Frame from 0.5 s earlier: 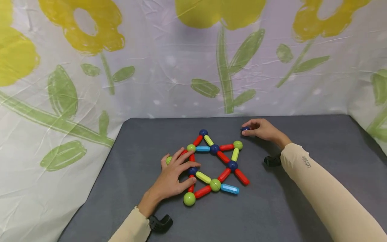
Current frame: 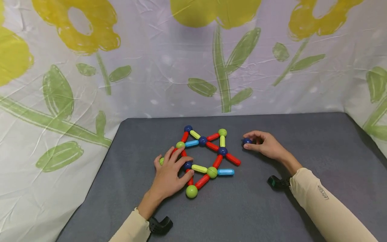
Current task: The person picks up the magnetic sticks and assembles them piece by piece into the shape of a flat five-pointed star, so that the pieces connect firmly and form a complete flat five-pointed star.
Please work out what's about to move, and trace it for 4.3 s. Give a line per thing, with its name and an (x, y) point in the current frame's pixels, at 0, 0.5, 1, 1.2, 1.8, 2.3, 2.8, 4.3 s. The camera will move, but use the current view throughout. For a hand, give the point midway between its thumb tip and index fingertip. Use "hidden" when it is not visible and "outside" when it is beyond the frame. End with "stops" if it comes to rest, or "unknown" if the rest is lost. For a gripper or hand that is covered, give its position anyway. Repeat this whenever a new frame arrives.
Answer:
dark blue magnetic ball: (247, 142) (247, 156) (242, 161) (242, 162) (243, 151) (238, 125) (222, 125) (212, 134)
star of colorful magnetic sticks and balls: (201, 155) (200, 154) (200, 153) (201, 153) (204, 150) (217, 145) (219, 154) (217, 169)
left hand: (188, 165) (189, 163) (189, 163) (188, 164) (193, 162) (204, 177) (206, 179) (197, 173)
right hand: (238, 141) (238, 157) (233, 162) (231, 164) (236, 151) (235, 151) (239, 148) (226, 169)

